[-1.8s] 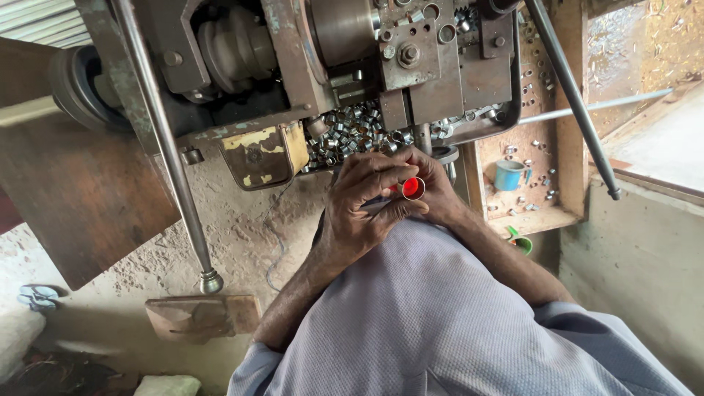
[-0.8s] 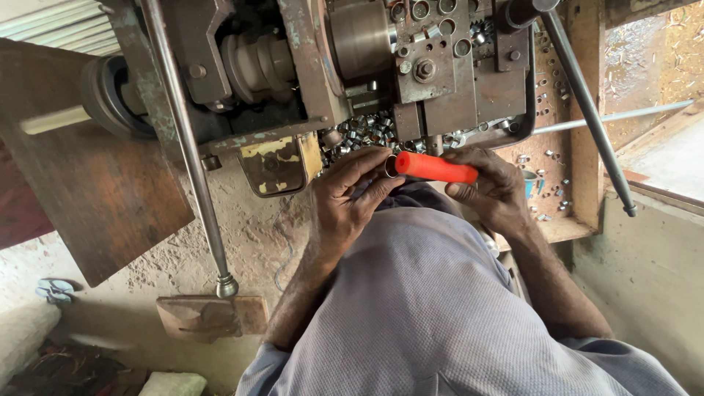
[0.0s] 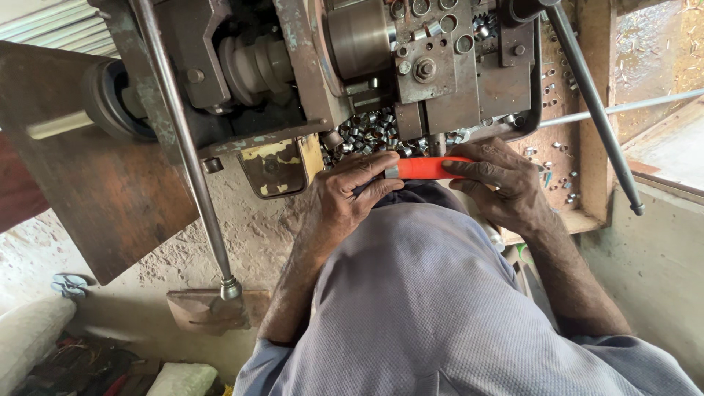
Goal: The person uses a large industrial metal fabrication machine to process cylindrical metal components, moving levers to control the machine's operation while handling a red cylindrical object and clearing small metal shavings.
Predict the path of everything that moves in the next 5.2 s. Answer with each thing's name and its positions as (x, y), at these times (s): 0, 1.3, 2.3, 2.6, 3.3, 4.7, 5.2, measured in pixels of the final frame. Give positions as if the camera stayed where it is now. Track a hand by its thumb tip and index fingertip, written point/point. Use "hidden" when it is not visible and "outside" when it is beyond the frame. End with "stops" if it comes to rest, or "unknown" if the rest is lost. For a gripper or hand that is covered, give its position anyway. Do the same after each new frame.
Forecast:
red plastic cylinder: (432, 168) (444, 193) (525, 157) (498, 161) hidden hidden hidden
small metal ring: (392, 169) (415, 193) (371, 188) hidden hidden hidden hidden
left hand: (398, 187)/(393, 159) (426, 207)/(420, 182) (379, 199)/(375, 184) (374, 169)/(367, 158) (279, 204)/(274, 196) (221, 226)/(245, 227) (225, 225)/(245, 227)
right hand: (453, 188)/(449, 165) (434, 209)/(434, 174) (522, 152)/(517, 164) (491, 157)/(490, 156) (487, 83)/(519, 23) outside outside

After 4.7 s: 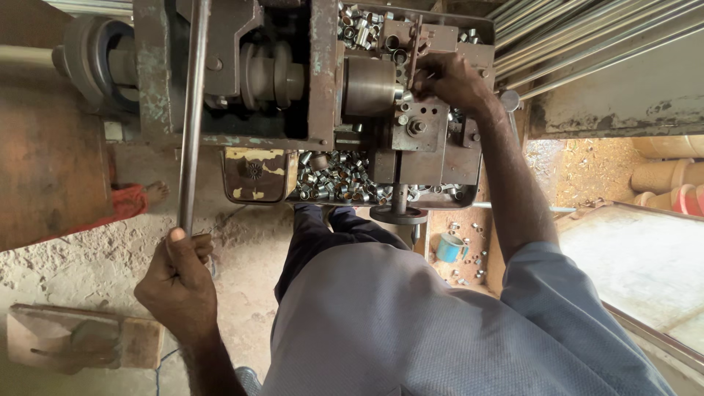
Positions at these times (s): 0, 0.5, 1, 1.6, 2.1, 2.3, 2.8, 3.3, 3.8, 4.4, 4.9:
long steel lever with ball knob: (194, 121) (195, 124) (194, 120) (182, 106) (174, 100) (173, 102) (172, 107) (176, 108) (180, 106) (172, 100) (178, 101)
left hand: (178, 229)/(198, 236) (182, 228)/(198, 236) (180, 228)/(197, 238) (166, 225)/(185, 232) (161, 224)/(182, 232) (160, 224)/(181, 233) (157, 227)/(177, 236) (162, 228)/(179, 237) (162, 227)/(181, 237) (152, 225)/(177, 243) (160, 230)/(180, 240)
right hand: (418, 79)/(416, 81) (420, 87)/(415, 79) (419, 74)/(414, 70) (398, 66)/(388, 48) (392, 77)/(386, 69) (395, 73)/(387, 66) outside outside (442, 49)/(445, 39) (498, 123)/(464, 112) (358, 200)/(355, 187)

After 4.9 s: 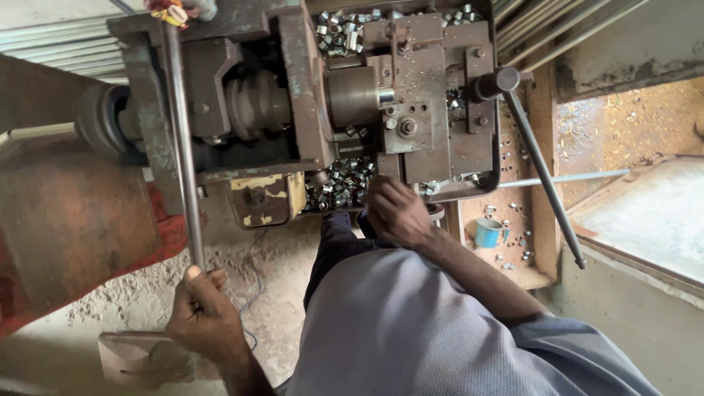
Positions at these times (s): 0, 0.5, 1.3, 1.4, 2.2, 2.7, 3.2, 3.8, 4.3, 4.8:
long steel lever with ball knob: (185, 154) (183, 160) (182, 162) (179, 163) (176, 164) (186, 171) (190, 187) (193, 182) (192, 180) (200, 196)
dark steel lever with round hub: (544, 176) (544, 176) (544, 176) (544, 176) (544, 176) (544, 176) (544, 176) (547, 165) (542, 166) (528, 181)
left hand: (193, 269)/(213, 273) (196, 266)/(216, 269) (208, 268)/(216, 247) (209, 268)/(219, 247) (227, 261)/(227, 224) (240, 267)/(239, 215) (241, 266)/(233, 224) (232, 270)/(215, 268) (237, 266)/(211, 255) (224, 274)/(184, 274)
right hand: (376, 209)/(371, 197) (348, 163)/(352, 138) (339, 120)/(338, 102) (338, 116)/(337, 98) (352, 202)/(351, 194) (400, 270)/(404, 269) (417, 231)/(416, 227) (511, 136)/(518, 144) (512, 133)/(519, 142) (493, 141)/(511, 151)

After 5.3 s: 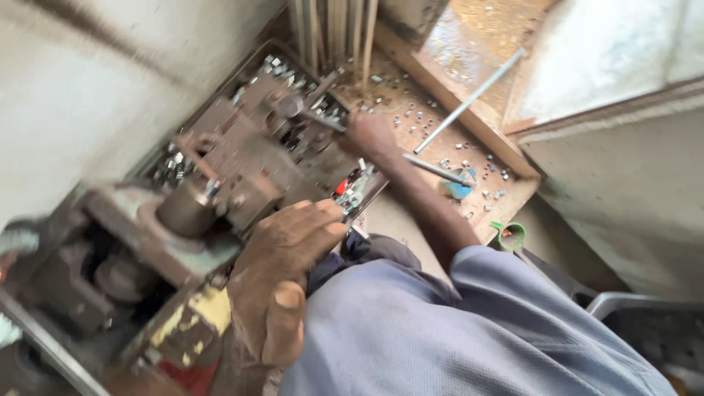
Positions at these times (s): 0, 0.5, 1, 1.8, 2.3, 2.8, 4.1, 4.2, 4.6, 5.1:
long steel lever with ball knob: (46, 346) (46, 346) (46, 346) (46, 346) (148, 136) (120, 189) (147, 296) (132, 294) stops
dark steel lever with round hub: (380, 145) (322, 164) (363, 145) (514, 190) (506, 150) (493, 129) (462, 109) stops
metal handwheel with crank: (374, 201) (374, 201) (374, 201) (374, 201) (374, 201) (374, 201) (405, 206) (398, 206) stops
left hand: (281, 278)/(327, 218) outside outside (275, 162)/(270, 157) (98, 243)/(117, 226) (60, 315)/(73, 292) outside outside outside outside
right hand: (332, 135)/(355, 134) (308, 134)/(323, 133) (326, 129)/(342, 128) (488, 145)/(504, 164) (476, 120)/(489, 129) (459, 107)/(476, 112) (383, 212)/(382, 208) (370, 227)/(368, 225) (415, 209)/(414, 214) (407, 222)/(406, 230)

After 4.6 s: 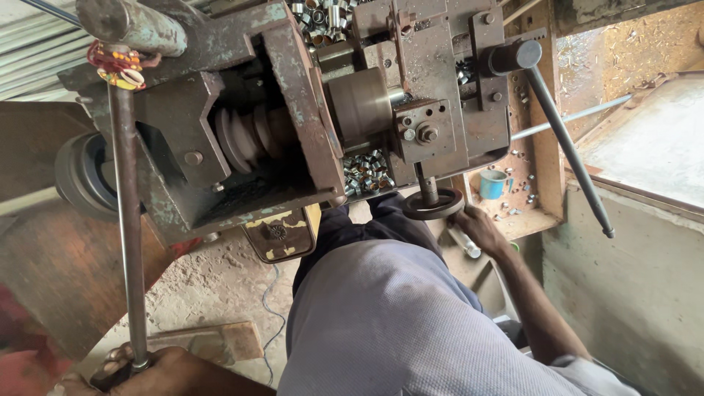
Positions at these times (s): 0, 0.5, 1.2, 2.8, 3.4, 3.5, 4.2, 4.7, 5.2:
left hand: (118, 367)/(83, 369) (104, 365)/(79, 359) (107, 374)/(88, 358) (101, 374)/(79, 362) (99, 381)/(74, 376) (127, 393)/(94, 392) (100, 382)/(63, 389) (102, 351)/(66, 394) (68, 385)/(94, 369)
right hand: (449, 214)/(443, 217) (442, 228)/(433, 233) (448, 210)/(433, 228) (449, 208)/(435, 225) (414, 230)/(414, 230) (426, 196)/(428, 185) (419, 231)/(413, 232) (440, 215)/(434, 223) (483, 189)/(458, 216)

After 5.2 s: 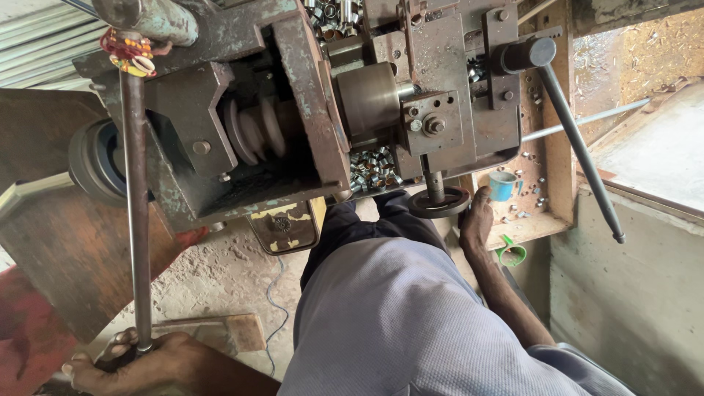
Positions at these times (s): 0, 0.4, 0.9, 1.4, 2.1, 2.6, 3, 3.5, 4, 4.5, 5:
long steel lever with ball knob: (137, 211) (138, 209) (137, 209) (148, 212) (162, 220) (144, 215) (142, 215) (142, 216) (142, 213) (155, 208) (145, 212)
left hand: (73, 366)/(99, 352) (69, 364)/(98, 354) (79, 353)/(87, 348) (123, 360)/(93, 373) (140, 346)/(103, 368) (108, 351)/(90, 361) (77, 366)/(99, 351) (73, 370)/(96, 357) (77, 367)/(100, 356) (151, 341)/(120, 355) (71, 366)/(96, 353)
right hand: (490, 188)/(463, 214) (486, 190)/(460, 216) (458, 216)/(449, 216) (429, 205)/(424, 199) (409, 215)/(408, 207) (431, 209)/(430, 202) (483, 191)/(454, 198) (487, 189)/(465, 219) (455, 208)/(453, 206) (453, 209)/(457, 191) (420, 223)/(420, 226)

